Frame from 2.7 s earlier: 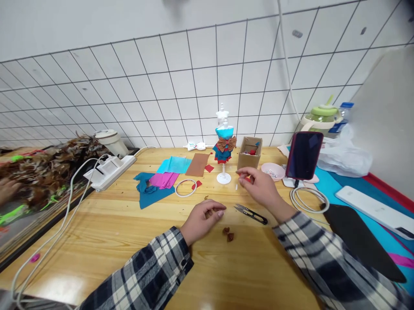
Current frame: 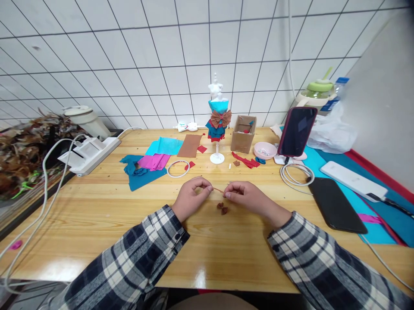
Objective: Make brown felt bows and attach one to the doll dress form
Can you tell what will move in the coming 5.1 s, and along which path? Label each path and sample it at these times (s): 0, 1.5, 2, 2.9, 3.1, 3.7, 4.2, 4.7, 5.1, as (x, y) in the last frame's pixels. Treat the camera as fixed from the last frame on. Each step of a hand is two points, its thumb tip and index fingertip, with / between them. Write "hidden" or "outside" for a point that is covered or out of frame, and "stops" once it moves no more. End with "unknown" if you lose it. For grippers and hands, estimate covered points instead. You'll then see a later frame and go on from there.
thin brown felt strip: (218, 190) (221, 196) (221, 194) (221, 194) (221, 191) (221, 187) (222, 191) (231, 185) (226, 197)
left hand: (213, 187)/(211, 192) (222, 197)/(220, 199) (217, 192)/(216, 197) (217, 193)/(214, 200) (216, 189)/(212, 196) (221, 190)/(217, 196) (223, 192)/(219, 199) (219, 192)/(223, 189) (222, 199)/(218, 199)
right hand: (224, 195)/(225, 198) (221, 196)/(223, 200) (223, 193)/(226, 198) (228, 196)/(226, 197) (229, 193)/(228, 194) (222, 188)/(219, 188) (224, 188)/(227, 189) (235, 190)/(237, 190) (226, 203)/(226, 193)

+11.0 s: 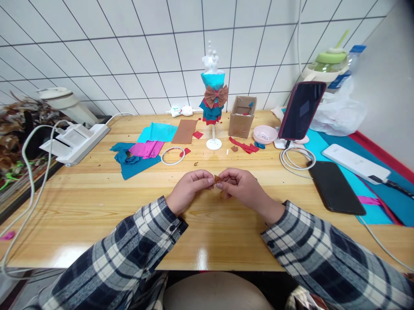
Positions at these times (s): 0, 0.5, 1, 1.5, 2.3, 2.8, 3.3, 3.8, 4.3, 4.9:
right hand: (215, 185)/(218, 183) (216, 186)/(212, 176) (216, 182)/(219, 179) (217, 182)/(217, 175) (217, 180)/(219, 182) (217, 184)/(217, 177) (218, 179)/(222, 179) (220, 179)/(220, 180) (219, 179)/(217, 176) (218, 180)/(222, 178)

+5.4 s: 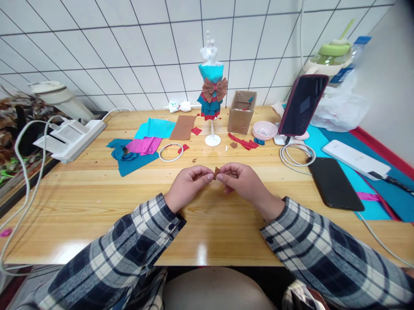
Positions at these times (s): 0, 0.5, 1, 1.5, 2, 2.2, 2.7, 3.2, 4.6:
right hand: (216, 177)/(218, 177) (217, 176)/(217, 174) (215, 176)/(218, 177) (215, 179)/(218, 180) (216, 177)/(215, 173) (217, 178)/(218, 178) (232, 168)/(222, 155) (222, 180)/(217, 176) (218, 174)/(217, 173)

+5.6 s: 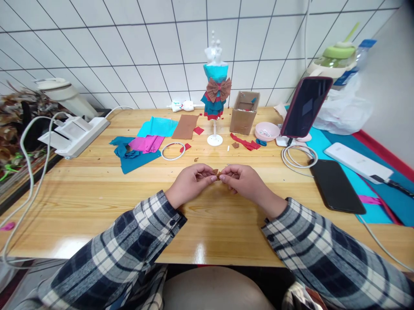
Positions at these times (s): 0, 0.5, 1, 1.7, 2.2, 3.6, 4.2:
right hand: (220, 177)/(221, 178) (221, 177)/(221, 179) (219, 175)/(220, 177) (220, 169)/(221, 170) (218, 173)/(219, 173) (220, 173)/(220, 178) (220, 175)/(219, 175)

